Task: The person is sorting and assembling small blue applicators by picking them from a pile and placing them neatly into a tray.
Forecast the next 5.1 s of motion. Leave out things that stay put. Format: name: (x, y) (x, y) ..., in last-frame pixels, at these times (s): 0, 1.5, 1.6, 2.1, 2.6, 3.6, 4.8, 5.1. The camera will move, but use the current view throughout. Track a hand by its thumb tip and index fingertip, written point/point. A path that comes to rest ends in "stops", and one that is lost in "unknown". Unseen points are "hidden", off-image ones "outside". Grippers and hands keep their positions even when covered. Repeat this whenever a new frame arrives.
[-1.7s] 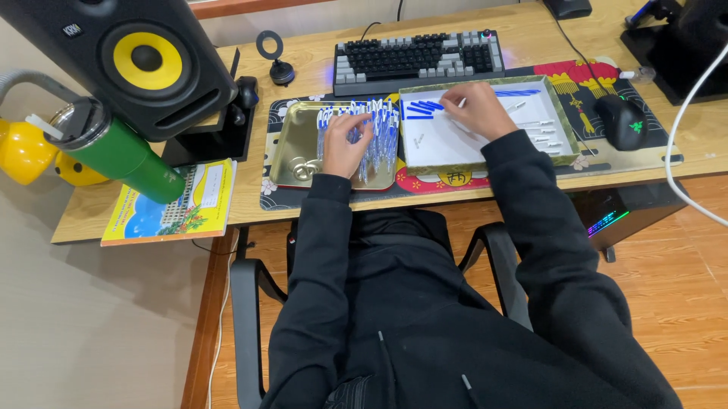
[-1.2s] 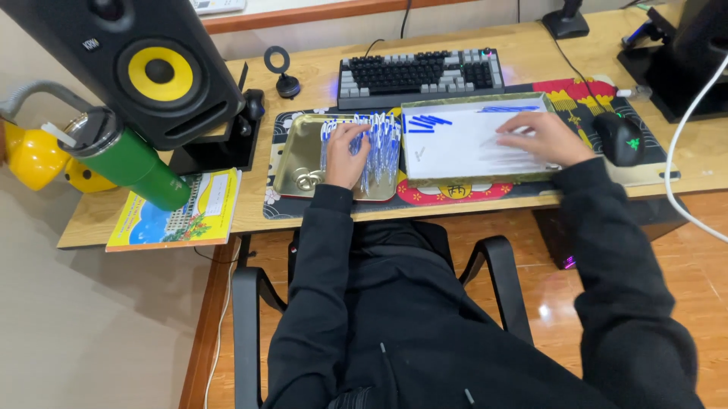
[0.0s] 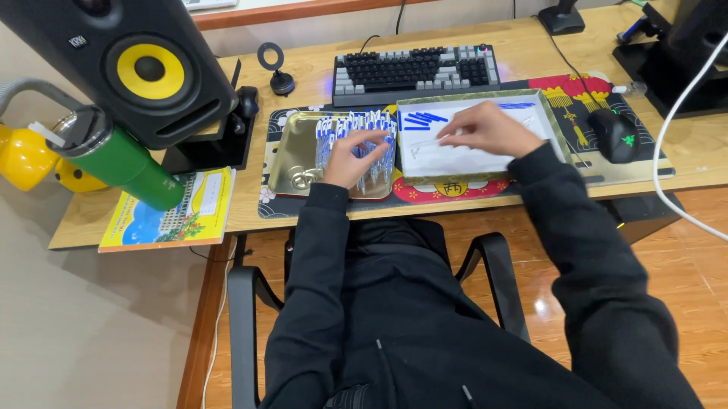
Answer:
clear pen barrel with white clip: (438, 139) (384, 133) (388, 131) (389, 131) (393, 135) (382, 124) stops
left hand: (387, 146)/(388, 133) (373, 137)/(374, 135) stops
right hand: (442, 142)/(437, 136) (422, 153)/(418, 146) (422, 143)/(421, 131) (425, 124)/(419, 119) (424, 130)/(417, 124) (463, 105)/(464, 104) (474, 120)/(480, 116) (465, 115)/(474, 112)

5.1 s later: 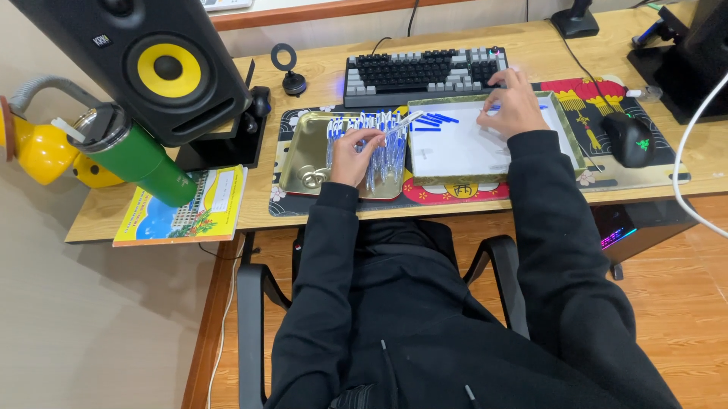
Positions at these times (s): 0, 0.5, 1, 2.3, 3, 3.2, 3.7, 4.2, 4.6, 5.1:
clear pen barrel with white clip: (395, 126) (397, 128) (397, 127) (400, 131) (403, 134) (406, 136) (402, 128) stops
thin blue ink refill: (508, 108) (500, 112) (493, 89) (470, 106) (464, 113) (458, 121) hidden hidden hidden hidden
left hand: (382, 137)/(383, 135) (382, 138)/(383, 135) (383, 138)/(385, 136) (387, 141)/(387, 138) (390, 144)/(391, 142) (394, 147)/(395, 146) (388, 137)/(392, 136) stops
right hand: (477, 117)/(486, 114) (482, 88)/(481, 88) (480, 89)/(483, 87) (462, 112)/(452, 110) (458, 118)/(446, 119) (451, 126)/(438, 128) (442, 125)/(437, 109) (439, 135)/(443, 129) (442, 140)/(450, 135) (447, 118)/(444, 111)

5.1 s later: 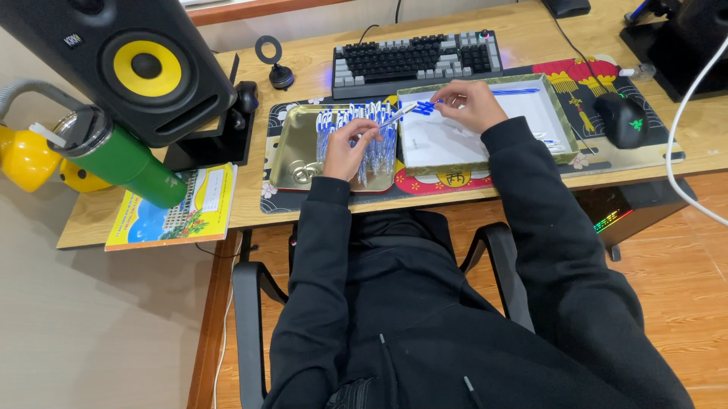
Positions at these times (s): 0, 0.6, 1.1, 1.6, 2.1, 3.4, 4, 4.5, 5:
clear pen barrel with white clip: (391, 119) (392, 119) (392, 119) (392, 120) (391, 121) (397, 132) stops
small blue pen plunger: (439, 105) (437, 122) (436, 117) (442, 106) (424, 112) (426, 126) hidden hidden hidden
right hand: (436, 106)/(433, 98) (436, 113)/(432, 110) (437, 115)/(431, 102) (440, 107)/(432, 97) (433, 113)/(429, 112) (428, 125)/(418, 121) (416, 118)/(414, 124) (424, 120)/(410, 117) (422, 132)/(411, 128)

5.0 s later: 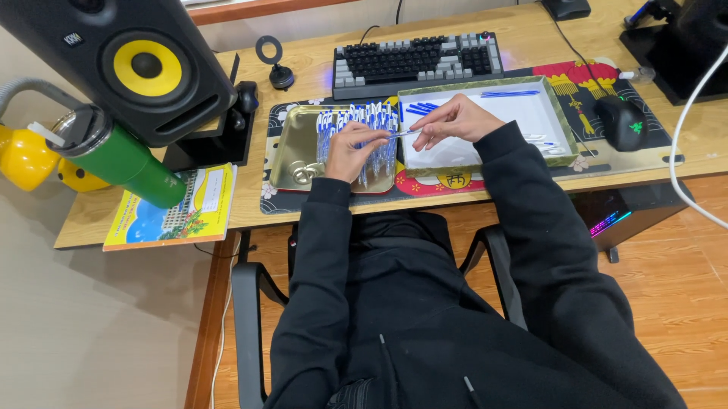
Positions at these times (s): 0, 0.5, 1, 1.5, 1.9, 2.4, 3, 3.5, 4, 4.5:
clear pen barrel with white clip: (397, 134) (393, 128) (393, 130) (388, 121) (387, 124) (392, 125) (384, 114) (357, 118) hidden hidden
left hand: (385, 139)/(388, 133) (385, 137)/(386, 130) (384, 140)/(385, 133) (379, 132)/(380, 124) (378, 132)/(382, 125) (384, 135)/(386, 127) (376, 130)/(376, 119) (362, 136)/(362, 107) (357, 131)/(366, 119) (355, 130)/(366, 119)
right hand: (423, 132)/(412, 128) (403, 127)/(398, 122) (404, 125)/(398, 119) (412, 106)/(388, 111) (411, 109)/(388, 112) (401, 121)/(396, 117) (410, 108)/(400, 89) (418, 109)/(407, 91) (462, 97)/(461, 96) (471, 111)/(468, 106)

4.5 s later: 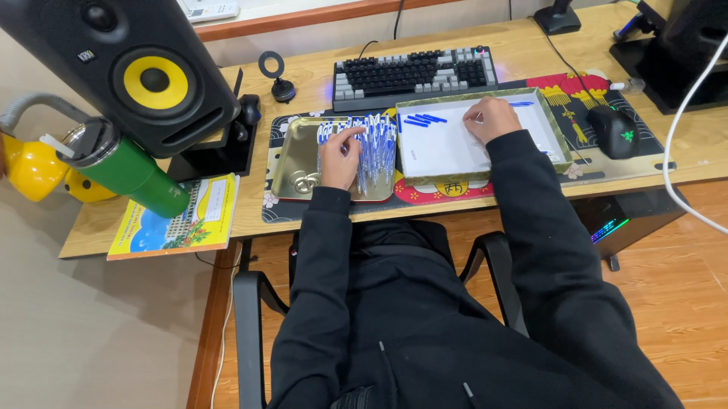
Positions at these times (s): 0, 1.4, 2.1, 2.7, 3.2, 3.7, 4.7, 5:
clear pen barrel with white clip: hidden (525, 158) (429, 132) (388, 123) (388, 124) (395, 128) stops
left hand: (354, 141)/(365, 131) (354, 139)/(367, 131) (385, 148)/(385, 132) (367, 135)/(371, 130) (367, 136)/(370, 131) (371, 139)/(375, 133) stops
right hand: (468, 122)/(465, 118) (503, 159)/(507, 154) (426, 136)/(426, 127) (418, 148)/(430, 135) (429, 170)/(428, 164) (429, 119)/(427, 114) stops

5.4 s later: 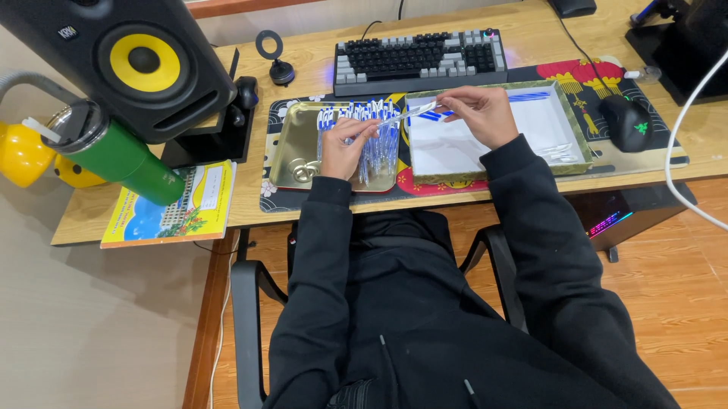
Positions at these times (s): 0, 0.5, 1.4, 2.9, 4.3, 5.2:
thin blue ink refill: hidden hidden (515, 96) (529, 89) (440, 103) hidden
right hand: (444, 101)/(438, 95) (438, 107)/(433, 99) (512, 91)/(511, 86) (508, 87)/(507, 86) (437, 117)/(431, 97) (458, 119)/(454, 116)

